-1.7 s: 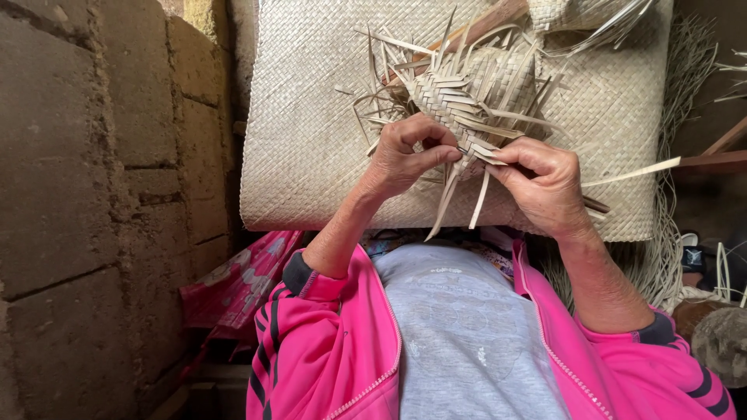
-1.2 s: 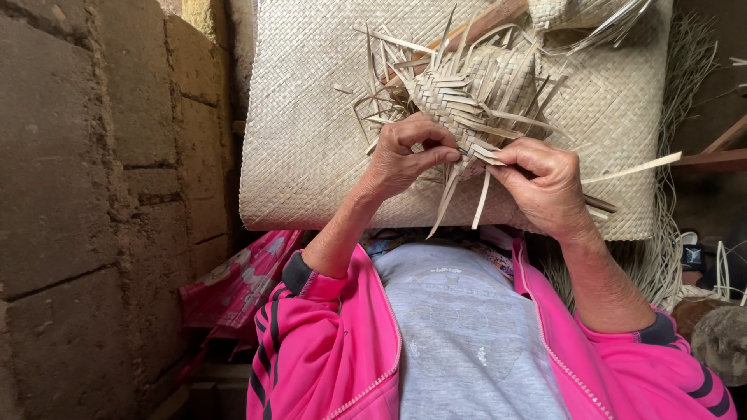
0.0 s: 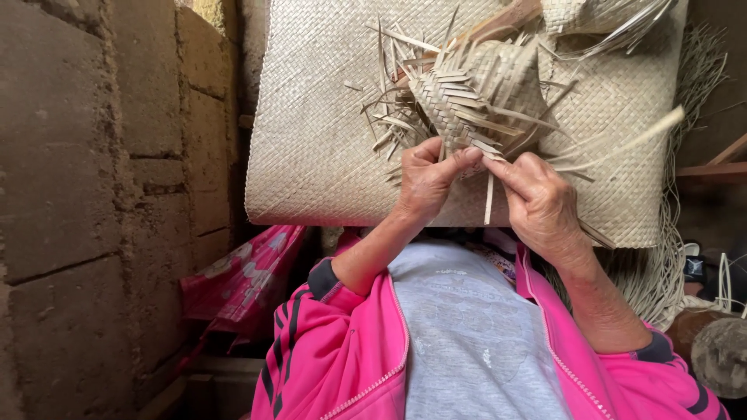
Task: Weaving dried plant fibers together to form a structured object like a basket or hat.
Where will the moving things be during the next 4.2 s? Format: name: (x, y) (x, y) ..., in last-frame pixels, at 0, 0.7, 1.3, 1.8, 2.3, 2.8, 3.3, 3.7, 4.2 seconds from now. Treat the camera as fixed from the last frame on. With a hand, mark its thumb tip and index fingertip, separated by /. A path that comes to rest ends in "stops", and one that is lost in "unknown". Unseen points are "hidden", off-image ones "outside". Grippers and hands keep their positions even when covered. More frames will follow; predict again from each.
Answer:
partly woven palm-leaf basket: (476, 99) (487, 95) (479, 96) (483, 99) (480, 103) (486, 101) (491, 101) (484, 102) (482, 103)
thin wooden-handled weaving tool: (588, 231) (600, 218) (612, 204) (617, 213) (599, 204) (596, 213) (604, 211) (598, 208) (597, 210)
left hand: (481, 146)/(471, 151) (478, 139)/(452, 162) (457, 128)/(458, 142) (461, 134)/(464, 147) (460, 133)/(453, 152) (456, 123)/(464, 149) (465, 163)/(474, 144) (457, 171)/(465, 163) (454, 156)/(450, 155)
right hand: (505, 174)/(483, 161) (548, 191)/(541, 167) (511, 161)/(486, 147) (513, 169)/(483, 154) (502, 167)/(481, 156) (493, 160)/(487, 154) (497, 159)/(494, 154) (492, 161)/(489, 156) (491, 163)/(487, 158)

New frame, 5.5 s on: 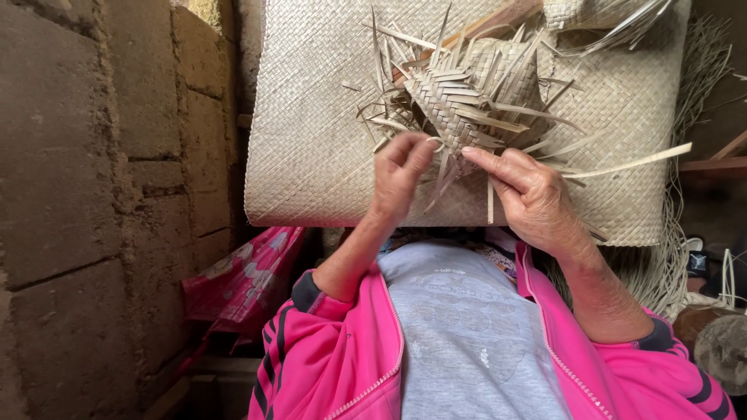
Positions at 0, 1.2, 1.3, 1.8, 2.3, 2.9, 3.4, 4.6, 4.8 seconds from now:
thin wooden-handled weaving tool: (593, 233) (626, 250) (615, 241) (613, 216) (614, 219) (590, 206) (596, 206) (590, 203) (588, 200)
left hand: (435, 142)/(436, 142) (479, 149)/(463, 142) (472, 144)/(462, 140) (439, 126)/(437, 153) (442, 130)/(442, 149) (462, 141)/(459, 161) (452, 149)/(469, 141) (461, 156)/(453, 150) (459, 152)/(453, 146)
right hand: (489, 174)/(464, 150) (526, 188)/(507, 166) (515, 186)/(492, 166) (510, 170)/(485, 159) (511, 170)/(480, 157) (488, 157)/(486, 157) (490, 161)/(490, 161) (486, 160)/(486, 158) (482, 162)/(483, 162)

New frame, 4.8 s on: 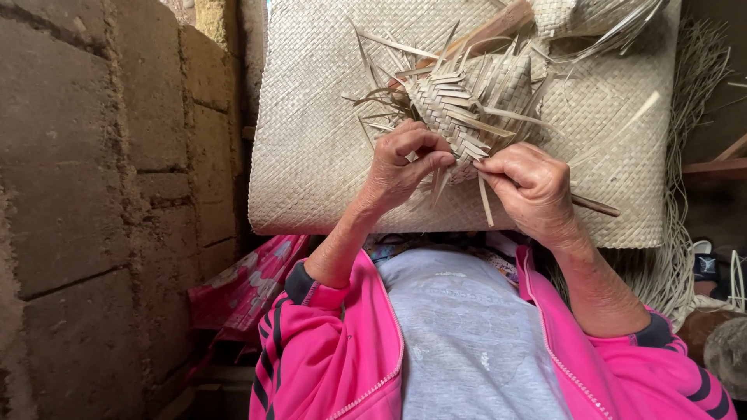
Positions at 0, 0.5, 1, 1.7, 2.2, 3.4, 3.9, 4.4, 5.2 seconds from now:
thin wooden-handled weaving tool: (580, 201) (579, 199) (577, 198) (578, 208) (576, 223) hidden hidden (603, 215) (597, 219)
left hand: (454, 157)/(448, 151) (454, 157)/(449, 152) (462, 156)/(451, 151) (450, 154)/(443, 137) (454, 158)/(443, 160) (453, 155)/(414, 172) (444, 145)/(425, 169) (447, 140)/(451, 145) (459, 145)/(461, 156)
right hand: (477, 166)/(477, 166) (476, 167)/(477, 169) (474, 166)/(474, 169) (483, 169)/(467, 161) (485, 171)/(460, 154) (557, 95)/(555, 116) (629, 110)/(632, 98) (499, 177)/(471, 159) (498, 178)/(471, 167)

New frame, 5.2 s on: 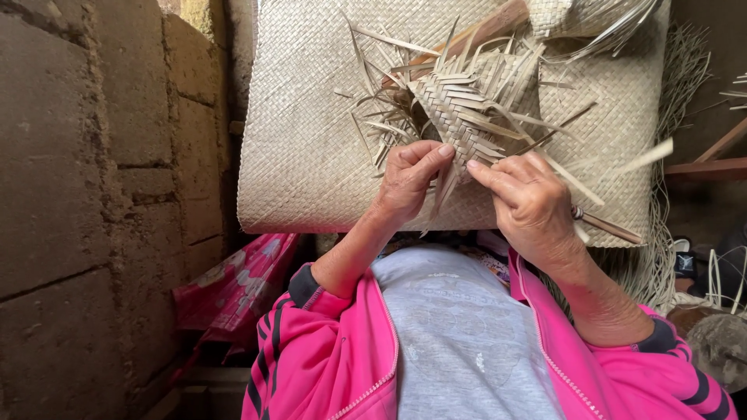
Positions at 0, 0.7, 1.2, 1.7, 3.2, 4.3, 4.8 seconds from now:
thin wooden-handled weaving tool: (593, 220) (584, 225) (586, 226) (582, 225) (579, 214) (580, 242) (596, 257)
left hand: (456, 144)/(457, 156) (456, 142)/(457, 161) (454, 168)/(466, 153) (450, 165)/(447, 161) (438, 153)/(429, 138) (444, 142)/(437, 160) (452, 135)/(447, 140)
right hand: (494, 178)/(468, 167) (485, 175)/(471, 163) (489, 172)/(479, 159) (484, 174)/(473, 162) (479, 170)/(459, 157) (500, 189)/(467, 164) (518, 207)/(481, 177)

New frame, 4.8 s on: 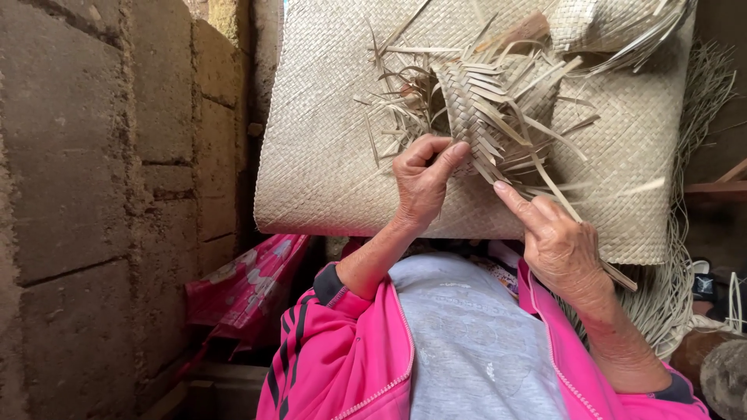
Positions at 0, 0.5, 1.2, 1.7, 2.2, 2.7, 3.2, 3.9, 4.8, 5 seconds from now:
thin wooden-handled weaving tool: (609, 271) (602, 232) (625, 241) (616, 244) (617, 239) (605, 224) (602, 222) (601, 220) (599, 213) (595, 220)
left hand: (468, 144)/(463, 148) (462, 143)/(465, 140) (455, 128)/(454, 148) (449, 136)/(448, 154) (444, 144)/(442, 160) (459, 146)/(456, 160) (459, 154)/(457, 150) (468, 166)/(462, 157) (471, 163)/(464, 151) (465, 162)/(464, 146)
right hand: (531, 218)/(495, 186) (491, 174)/(512, 165) (519, 176)/(503, 155) (521, 191)/(491, 172) (520, 191)/(488, 170) (509, 180)/(479, 168) (500, 174)/(493, 168) (498, 177)/(493, 173) (489, 177)/(486, 171) (493, 176)/(483, 167)

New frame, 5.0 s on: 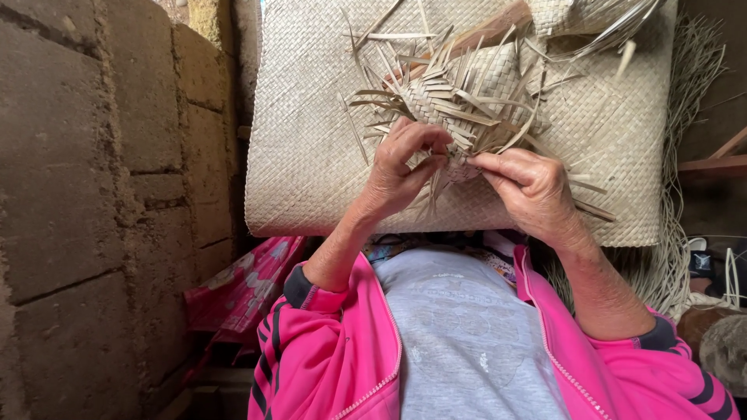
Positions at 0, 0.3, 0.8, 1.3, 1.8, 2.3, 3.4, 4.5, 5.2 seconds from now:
thin wooden-handled weaving tool: (585, 208) (585, 221) (591, 236) (592, 221) (593, 206) (606, 221) (598, 219) (587, 215) (588, 217)
left hand: (453, 156)/(450, 140) (421, 142)/(414, 138) (465, 152)/(452, 162) (462, 148)/(454, 151) (452, 150)/(451, 155) (451, 148)/(455, 152) (458, 147)/(454, 167) (455, 138)/(453, 164) (453, 166)/(460, 164)
right hand: (482, 169)/(471, 160) (484, 167)/(467, 153) (509, 184)/(476, 162) (517, 186)/(486, 167) (495, 162)/(470, 142) (509, 181)/(478, 163) (498, 181)/(476, 170) (485, 173)/(474, 167) (485, 171)/(478, 164)

